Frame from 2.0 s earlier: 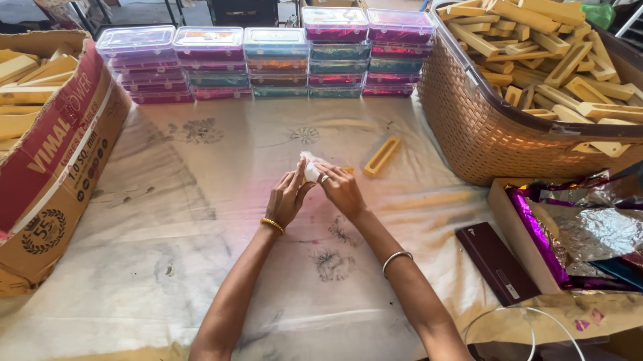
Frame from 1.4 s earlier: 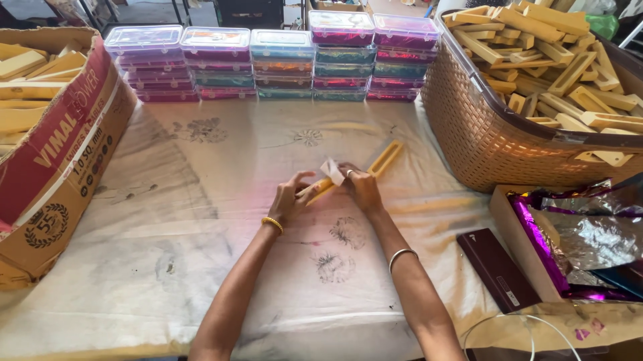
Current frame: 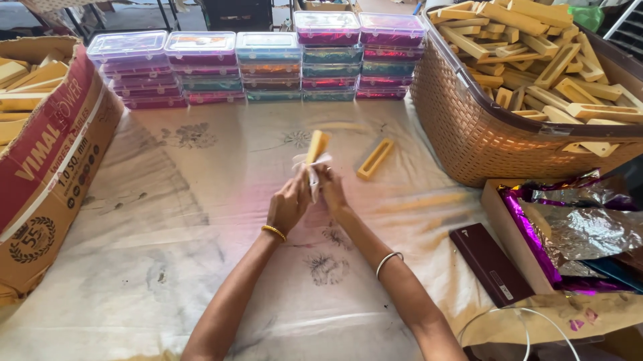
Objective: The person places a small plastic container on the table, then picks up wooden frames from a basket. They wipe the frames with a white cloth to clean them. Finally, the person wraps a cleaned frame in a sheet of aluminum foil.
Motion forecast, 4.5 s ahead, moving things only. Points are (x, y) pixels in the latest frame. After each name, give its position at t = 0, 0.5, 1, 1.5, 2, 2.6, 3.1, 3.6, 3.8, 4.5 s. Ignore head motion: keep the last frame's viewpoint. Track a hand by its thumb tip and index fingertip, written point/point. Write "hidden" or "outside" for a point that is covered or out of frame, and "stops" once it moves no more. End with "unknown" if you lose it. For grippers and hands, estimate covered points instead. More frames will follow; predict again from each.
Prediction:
white cloth: (313, 172) (309, 171) (316, 168) (326, 168) (328, 166) (343, 162) (309, 180) (316, 190) (340, 162) (312, 170)
slotted wooden frame: (314, 157) (307, 157) (314, 172) (317, 176) (312, 180) (305, 174) (318, 177) (321, 177) (321, 179) (276, 166)
slotted wooden frame: (376, 158) (376, 158) (376, 158) (376, 158) (376, 158) (376, 158) (376, 158) (376, 158) (376, 158) (317, 182)
left hand: (305, 186)/(303, 165) (320, 193)/(300, 165) (290, 170)/(286, 155) (303, 179)/(296, 168) (294, 173)/(294, 171) (286, 169)/(285, 170) (300, 184)/(303, 168) (296, 184)/(313, 171) (294, 184)/(301, 174) (292, 178)/(278, 164)
right hand: (317, 167)/(310, 168) (313, 175)/(308, 173) (324, 180)/(324, 164) (334, 181)/(332, 162) (341, 161)/(336, 171) (347, 155)/(351, 163) (309, 190)/(309, 181) (316, 186)/(318, 186) (347, 162)/(348, 165) (329, 167)/(329, 163)

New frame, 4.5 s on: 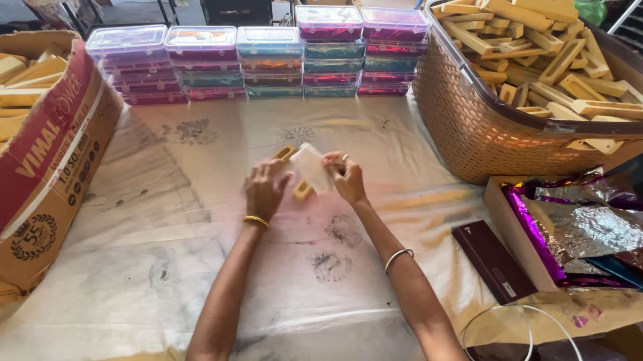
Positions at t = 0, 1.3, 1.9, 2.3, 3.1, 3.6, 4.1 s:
white cloth: (311, 166) (319, 171) (308, 170) (331, 166) (308, 173) (334, 165) (333, 165)
left hand: (291, 175)/(277, 160) (309, 188)/(295, 173) stops
right hand: (328, 163)/(328, 159) (325, 182)/(321, 176) (319, 180)/(311, 173) (338, 172)/(333, 166) (313, 180)/(311, 175) (342, 174)/(335, 166) (334, 164)/(345, 151)

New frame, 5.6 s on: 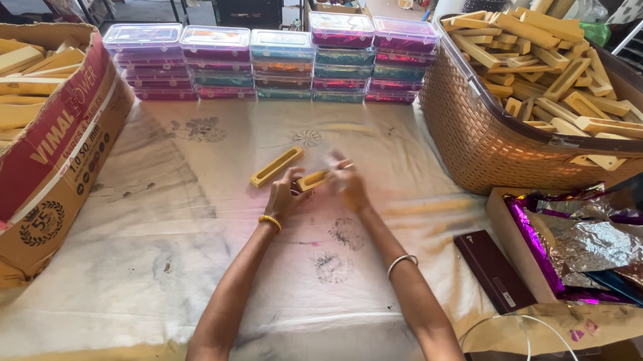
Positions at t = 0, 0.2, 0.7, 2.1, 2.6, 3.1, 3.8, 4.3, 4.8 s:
white cloth: (336, 164) (304, 181) (333, 168) (340, 170) (325, 171) (345, 168) (345, 171) (329, 173) (315, 177)
slotted wooden frame: (320, 178) (323, 174) (320, 178) (322, 174) (333, 175) (331, 179) (331, 182) (326, 181) (335, 179)
left hand: (314, 190)/(303, 169) (297, 175)/(292, 157) (307, 182)/(296, 160) (305, 177)/(303, 159) (313, 187)/(311, 165) (316, 189)/(318, 173) (316, 188)/(320, 179) (310, 182)/(302, 162) (305, 178)/(300, 173)
right hand: (332, 175)/(329, 173) (292, 198)/(295, 172) (328, 181)/(334, 166) (340, 176)/(339, 166) (319, 182)/(315, 171) (350, 171)/(347, 164) (349, 169)/(340, 167) (333, 175)/(326, 173) (324, 181)/(321, 175)

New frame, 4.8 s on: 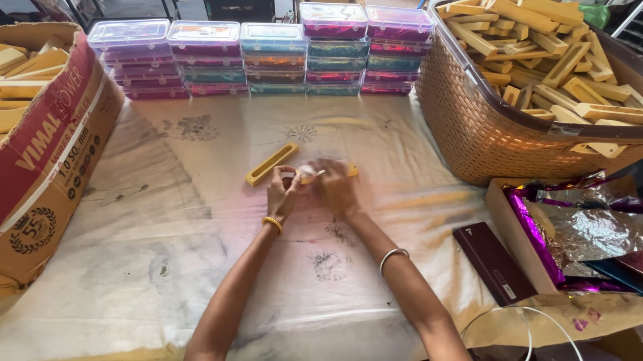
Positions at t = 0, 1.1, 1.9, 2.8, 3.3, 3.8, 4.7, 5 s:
white cloth: (307, 172) (312, 167) (316, 165) (333, 162) (312, 172) (299, 170) (307, 168) (329, 167)
left hand: (297, 174)/(292, 169) (303, 182)/(299, 158) (307, 180)/(300, 153) (306, 185)/(301, 163) (301, 175)/(294, 168) (302, 184)/(298, 164) (298, 176)/(294, 162) (312, 184)/(304, 169)
right hand: (316, 177)/(313, 170) (320, 173)/(319, 159) (319, 176)/(323, 170) (331, 175)/(341, 164) (319, 172)/(322, 171) (307, 182)/(305, 165) (315, 174)/(317, 163) (340, 166)/(342, 159)

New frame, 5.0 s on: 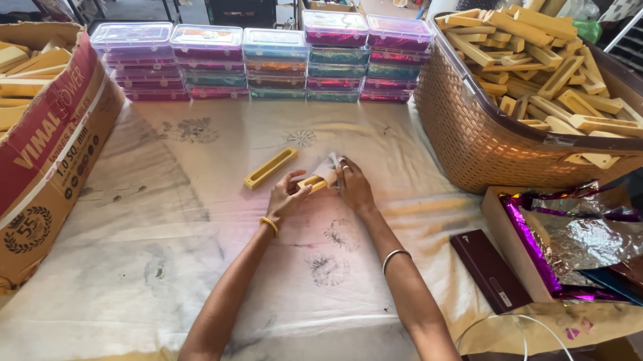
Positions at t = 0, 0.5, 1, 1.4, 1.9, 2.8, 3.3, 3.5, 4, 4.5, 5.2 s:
white cloth: (328, 169) (330, 165) (346, 173) (353, 162) (323, 177) (346, 159) (339, 171) (338, 170) (362, 156) (299, 183) (295, 183)
slotted wooden frame: (318, 182) (316, 178) (340, 196) (331, 181) (274, 160) (336, 189) (327, 189) (330, 187) (325, 179) stops
left hand: (312, 186)/(303, 171) (295, 169)/(296, 158) (340, 210)/(346, 196) (316, 175)/(312, 169) (289, 169)/(288, 164) (333, 202)/(332, 178) (327, 197)/(328, 175) (314, 190)/(329, 174) (323, 186)/(317, 190) (280, 170)/(306, 179) (274, 176)/(304, 175)
right hand: (339, 168)/(341, 162) (326, 174)/(322, 159) (360, 153)/(351, 178) (369, 153)/(357, 168) (325, 168)/(326, 164) (358, 152)/(350, 161) (346, 165)/(347, 165) (348, 162)/(347, 172) (374, 151)/(368, 151) (300, 190)/(300, 181) (291, 190)/(286, 172)

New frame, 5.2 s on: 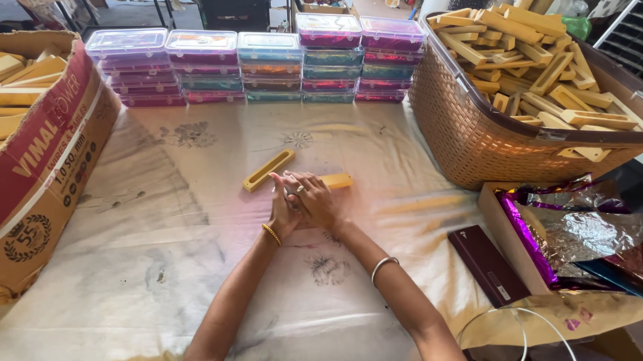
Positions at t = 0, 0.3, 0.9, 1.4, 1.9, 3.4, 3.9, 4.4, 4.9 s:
white cloth: (293, 189) (325, 184) (289, 188) (286, 189) (322, 180) (297, 186) (326, 185) (408, 152) (408, 152)
slotted wooden frame: (323, 183) (315, 182) (325, 183) (324, 183) (314, 183) (326, 188) (316, 186) (317, 176) (333, 164)
left hand: (273, 181)/(303, 179) (279, 175)/(309, 180) (282, 177)/(310, 194) (280, 178)/(309, 179) (284, 177)/(307, 180) (295, 181)/(312, 195) (284, 176)/(304, 181) (288, 174)/(305, 177) (268, 187)/(250, 174)
right hand: (289, 195)/(284, 177) (323, 177)/(320, 174) (297, 190)/(295, 179) (298, 189)/(291, 177) (328, 177)/(330, 174) (308, 187)/(308, 178) (330, 182)/(334, 176) (345, 169)/(378, 137) (332, 177)/(349, 165)

